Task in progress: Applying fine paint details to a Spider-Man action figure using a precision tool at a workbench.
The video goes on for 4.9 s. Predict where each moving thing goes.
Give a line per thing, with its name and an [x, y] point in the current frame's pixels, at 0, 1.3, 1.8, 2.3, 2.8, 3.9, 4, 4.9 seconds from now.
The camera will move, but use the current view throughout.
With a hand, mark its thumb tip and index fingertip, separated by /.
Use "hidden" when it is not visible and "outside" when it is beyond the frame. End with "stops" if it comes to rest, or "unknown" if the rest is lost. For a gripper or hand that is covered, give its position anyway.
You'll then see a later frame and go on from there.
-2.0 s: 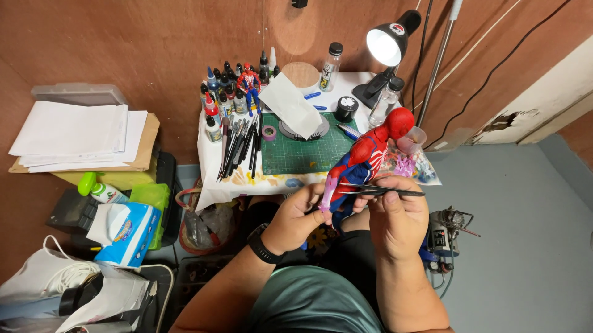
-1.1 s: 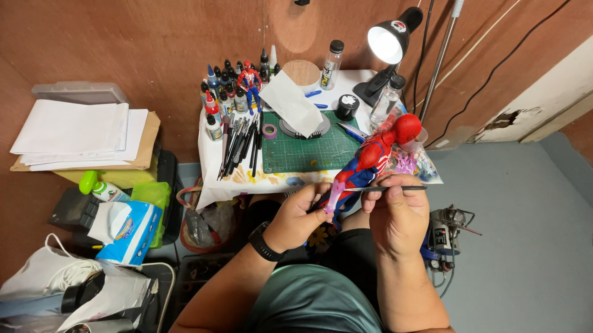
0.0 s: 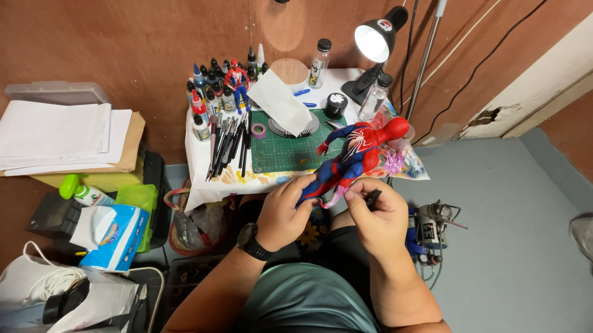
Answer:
large Spider-Man figure: [343, 166] [351, 173] [351, 172] [334, 160] stops
black tweezers: [372, 197] hidden [361, 197] [426, 212] [392, 188] [383, 189] stops
left hand: [314, 196]/[315, 172] [327, 210]/[333, 188] [325, 211]/[331, 190] [310, 195]/[307, 169] [305, 194]/[304, 170] stops
right hand: [347, 188]/[350, 189] [338, 197]/[341, 196] [350, 185]/[351, 186] [454, 209]/[416, 204] [401, 190]/[394, 182] [395, 185]/[384, 182] [401, 186]/[391, 183] [399, 187]/[390, 183]

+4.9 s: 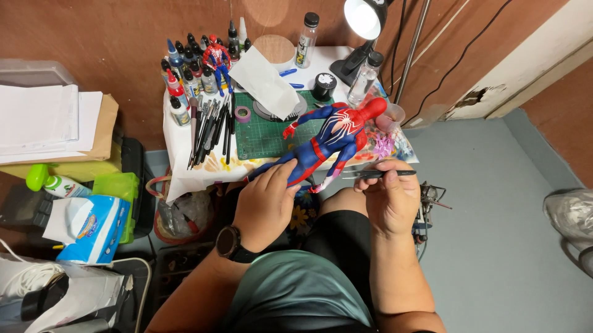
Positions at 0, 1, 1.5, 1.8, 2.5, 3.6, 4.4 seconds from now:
large Spider-Man figure: [321, 145] [321, 143] [317, 140] [318, 142] [318, 144] [314, 143] [302, 132]
black tweezers: [376, 174] [395, 181] [362, 190] [360, 190] [348, 205] [339, 219] [388, 140]
pink masking tape strip: [335, 172] [335, 172] [340, 173] [338, 174] [333, 184] [327, 192] hidden
left hand: [296, 186]/[294, 162] [294, 181]/[294, 159] [288, 177]/[291, 157] [287, 178]/[292, 157] [292, 181]/[294, 158] [293, 180]/[290, 158] [281, 174]/[275, 151]
right hand: [391, 172]/[381, 168] [399, 175]/[384, 176] [345, 171]/[346, 171] [344, 171]/[343, 177] [341, 182]/[340, 186] [328, 200]/[330, 200] [381, 145]/[383, 148]

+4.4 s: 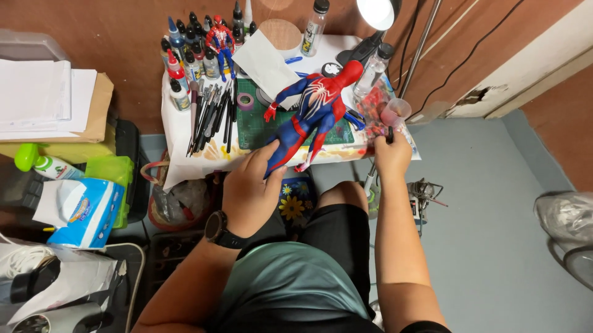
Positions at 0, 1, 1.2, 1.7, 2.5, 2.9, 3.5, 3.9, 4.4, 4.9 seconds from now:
large Spider-Man figure: [305, 123] [284, 80] [295, 69] [322, 55] [317, 70] [322, 80] [347, 119] [357, 153] [362, 170] [363, 171]
black tweezers: [390, 135] hidden hidden hidden hidden hidden [458, 189] [446, 192] [417, 183] [415, 185]
left hand: [281, 166]/[276, 141] [287, 133]/[272, 111] [294, 121]/[278, 96] [309, 103]/[297, 78] [307, 115]/[305, 88] [310, 127]/[311, 117] [323, 167]/[324, 144] [331, 191]/[332, 168] [333, 199]/[336, 176] [332, 204]/[335, 179]
right hand: [383, 140]/[384, 143] [347, 185]/[339, 181] [307, 187]/[302, 179] [290, 184]/[293, 181] [304, 171]/[295, 171] [386, 187]/[391, 189] [455, 185]/[441, 178] [468, 197]/[440, 183] [423, 186]/[410, 178] [418, 187]/[406, 179]

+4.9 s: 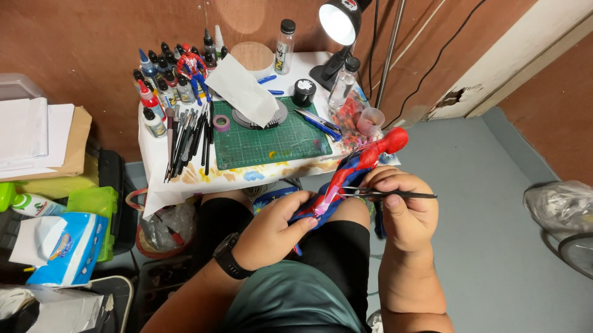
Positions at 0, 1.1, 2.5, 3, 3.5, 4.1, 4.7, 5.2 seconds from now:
large Spider-Man figure: [342, 183] [339, 182] [328, 165] [331, 172] [332, 174] [324, 171] [308, 160] [290, 153]
black tweezers: [389, 193] [387, 190] [361, 206] [351, 208] [341, 220] [331, 227] [315, 235] [382, 149]
pink masking tape strip: [329, 196] [331, 201] [332, 197] [330, 202] [328, 202] [321, 200] [301, 220] [370, 145]
left hand: [315, 218]/[316, 193] [313, 217]/[311, 189] [305, 205]/[300, 179] [305, 210]/[304, 184] [308, 211]/[305, 185] [306, 205]/[301, 180] [300, 189]/[293, 169] [280, 192]/[281, 177]
right hand: [392, 195]/[380, 189] [390, 189]/[378, 189] [344, 191]/[344, 194] [345, 196]/[347, 201] [337, 204]/[339, 206] [328, 212]/[329, 213] [309, 223]/[313, 224] [374, 151]/[376, 157]

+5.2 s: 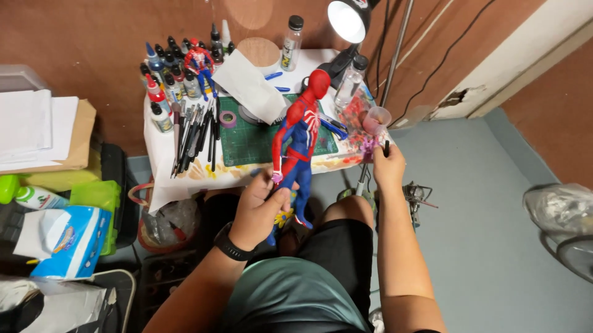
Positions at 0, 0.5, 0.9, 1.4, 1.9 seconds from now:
large Spider-Man figure: [296, 151] [308, 159] [325, 169] [336, 164] [336, 165]
black tweezers: [386, 148] [403, 155] [328, 202] [313, 204] [314, 207]
left hand: [286, 190]/[286, 175] [290, 191]/[298, 180] [302, 204]/[312, 193] [307, 208]/[318, 198] [305, 211]/[313, 205]
right hand: [379, 150]/[380, 156] [395, 148]/[398, 147] [322, 179]/[322, 172] [310, 193]/[315, 178] [314, 183]/[315, 181]

